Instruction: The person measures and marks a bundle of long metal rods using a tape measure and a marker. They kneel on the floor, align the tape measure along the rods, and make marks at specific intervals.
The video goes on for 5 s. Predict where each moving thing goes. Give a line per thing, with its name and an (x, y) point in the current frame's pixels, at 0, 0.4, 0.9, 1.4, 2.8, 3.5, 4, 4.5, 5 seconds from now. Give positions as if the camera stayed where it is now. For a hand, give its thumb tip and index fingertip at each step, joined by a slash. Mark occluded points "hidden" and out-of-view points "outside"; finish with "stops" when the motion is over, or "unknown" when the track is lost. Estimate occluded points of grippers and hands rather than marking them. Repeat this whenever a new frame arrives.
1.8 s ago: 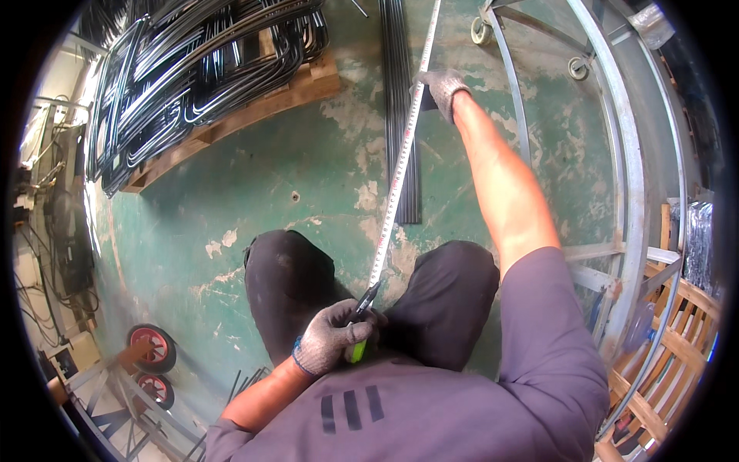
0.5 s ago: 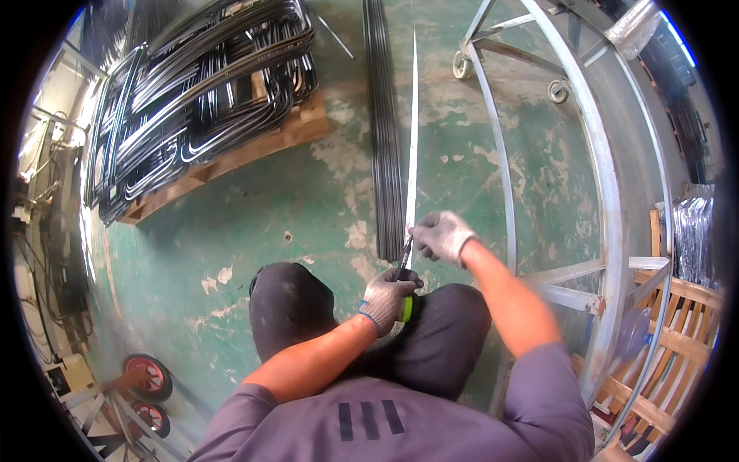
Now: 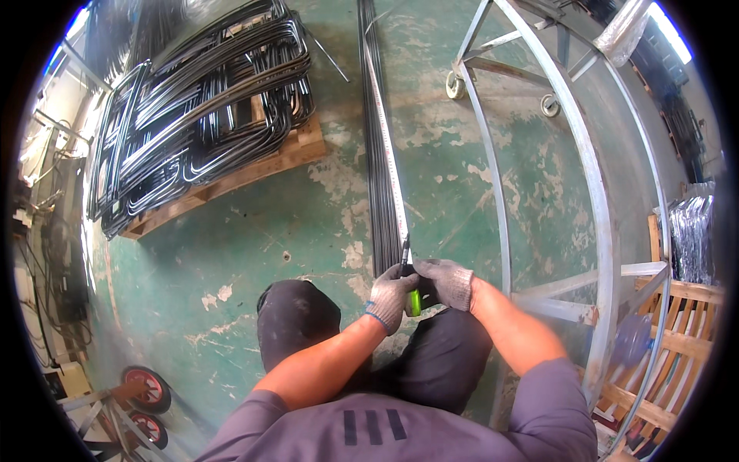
green tape measure: (413, 301) (441, 287) (483, 322) (477, 352) (439, 289) (423, 252) (410, 253) (406, 251) (399, 253)
black marker pen: (405, 254) (438, 229) (420, 227) (411, 235) (399, 253) (385, 265) (381, 273) (383, 271) (373, 251)
left hand: (416, 273)/(418, 268) (441, 248)/(443, 247) (430, 245)/(426, 253) (423, 251)/(416, 260) (402, 263)/(396, 271) (385, 275)/(390, 261) (375, 282)/(382, 266) (377, 282)/(385, 266) (377, 251)/(378, 243)
right hand: (416, 262)/(407, 273) (441, 261)/(427, 264) (472, 320)/(475, 320) (469, 347)/(470, 348) (434, 282)/(432, 287) (419, 243)/(417, 253) (398, 258)/(407, 249) (395, 257)/(409, 244) (389, 260)/(402, 247)

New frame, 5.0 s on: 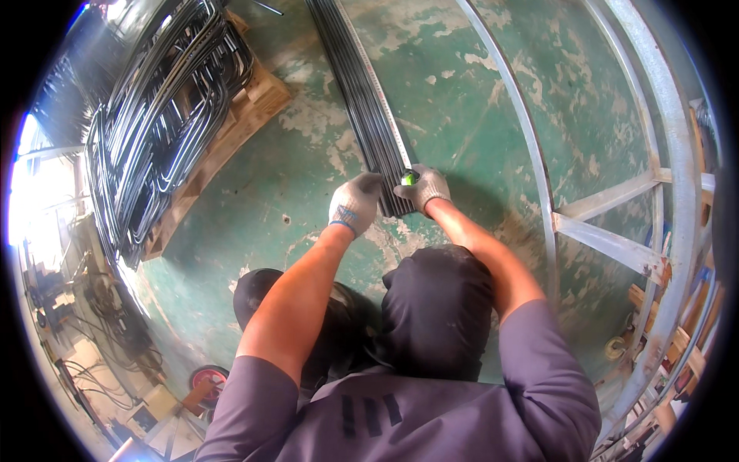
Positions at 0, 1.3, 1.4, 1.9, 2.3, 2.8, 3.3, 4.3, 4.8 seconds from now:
black marker pen: (372, 187) (298, 173) (319, 146) (366, 148) (370, 150) stops
left hand: (375, 187)/(376, 176) (311, 174)/(315, 166) (335, 150)/(339, 141) (373, 151)/(376, 143) (377, 153)/(380, 144) stops

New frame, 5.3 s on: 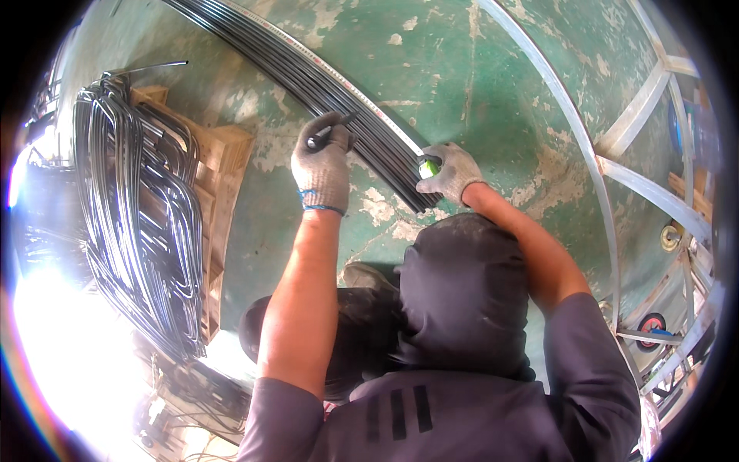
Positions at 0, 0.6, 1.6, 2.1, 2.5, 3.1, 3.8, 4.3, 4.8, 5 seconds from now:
green tape measure: (428, 166) (430, 164) (433, 160) (434, 159) (440, 144) (454, 134) (465, 180) (478, 172) (460, 176) (460, 182)
black marker pen: (329, 131) (318, 164) (224, 216) (221, 224) (225, 222) (225, 221) (237, 213) (254, 200) stops
long dark metal rod: hidden hidden hidden hidden hidden (294, 158) (223, 124) stops
left hand: (341, 127)/(337, 118) (328, 161)/(326, 151) (224, 216)/(227, 186) (219, 223)/(223, 194) (226, 221)/(230, 193) (227, 221)/(230, 192) (245, 203)/(248, 182) (263, 190)/(265, 170) stops
right hand: (423, 187)/(426, 155) (424, 183)/(428, 151) (427, 181)/(429, 149) (427, 180)/(430, 147) (434, 157)/(441, 141) (440, 139)/(453, 134) (458, 180)/(466, 176) (470, 174)/(475, 170) (452, 180)/(455, 174) (456, 189)/(457, 183)

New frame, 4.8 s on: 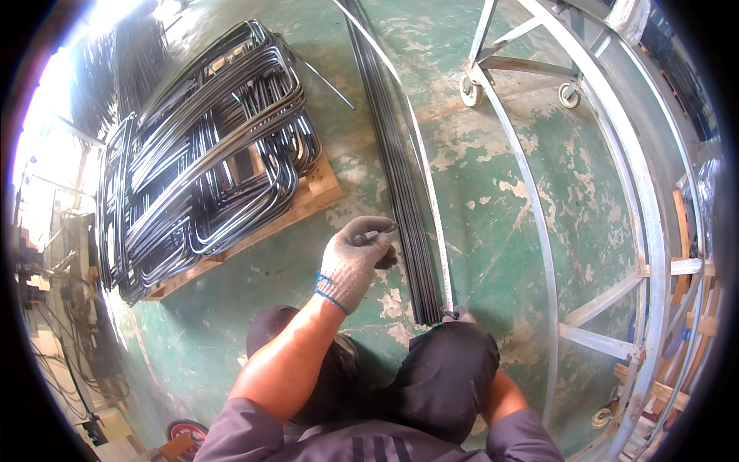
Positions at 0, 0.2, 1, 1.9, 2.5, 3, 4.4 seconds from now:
green tape measure: (451, 315) (449, 320) (447, 309) (450, 309) (456, 308) (458, 306) (429, 284)
black marker pen: (371, 236) (369, 236) (378, 240) (394, 245) (403, 253) (406, 253) (398, 263)
left hand: (387, 236)/(387, 225) (386, 235)/(387, 225) (396, 238)/(399, 231) (404, 243)/(403, 242) (413, 253)/(412, 251) (416, 252)/(414, 248) (408, 264)/(407, 257)
right hand: (445, 316)/(448, 313) (443, 323)/(445, 321) (441, 316)/(442, 311) (444, 316)/(449, 310) (451, 310)/(457, 309) (453, 306)/(459, 304) (426, 286)/(435, 282)

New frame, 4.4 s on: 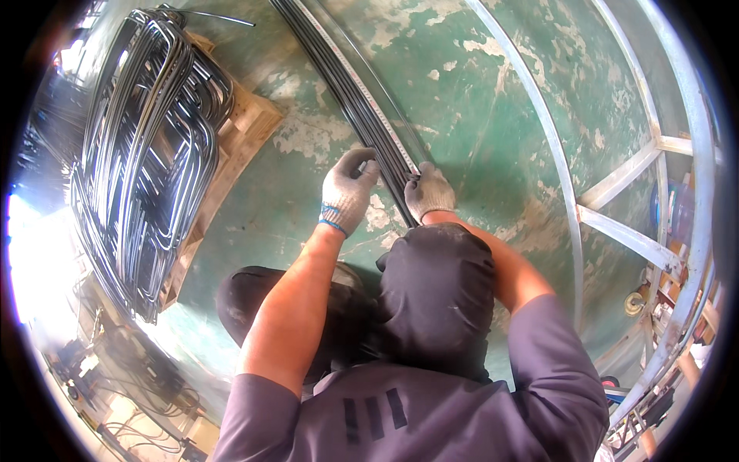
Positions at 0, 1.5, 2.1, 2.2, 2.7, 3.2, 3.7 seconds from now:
black marker pen: (364, 167) (381, 178) (380, 178) (379, 177) stops
left hand: (374, 166)/(373, 157) (388, 180)/(393, 171) stops

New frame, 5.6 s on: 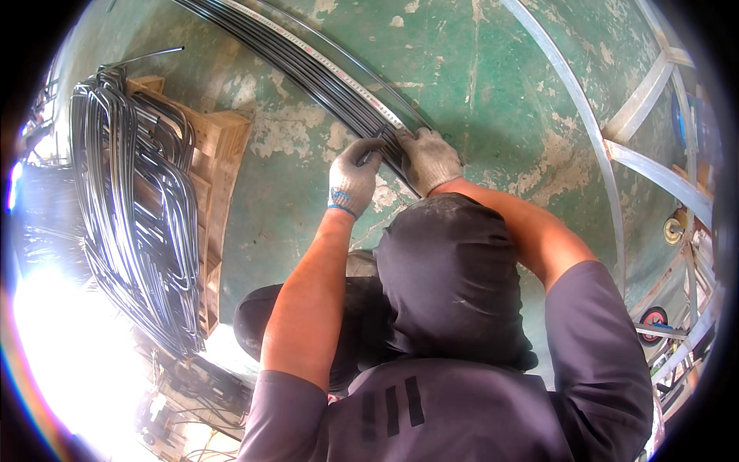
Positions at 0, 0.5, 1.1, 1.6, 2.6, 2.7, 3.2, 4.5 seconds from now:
green tape measure: (404, 133) (408, 135) (410, 134) (426, 118) (437, 124) (435, 122) (447, 126) (425, 139)
black marker pen: hidden (310, 112) (274, 151) (258, 158) (259, 158) (262, 159) (257, 156) (345, 151)
long dark metal rod: (343, 51) (343, 51) (343, 51) (340, 66) (334, 103) (338, 104) (359, 69) (329, 61)
right hand: (411, 154)/(403, 134) (411, 156)/(405, 135) (411, 155)/(405, 134) (425, 142)/(420, 116) (426, 140)/(434, 109) (424, 140)/(433, 110) (436, 128)/(445, 118) (416, 141)/(422, 129)

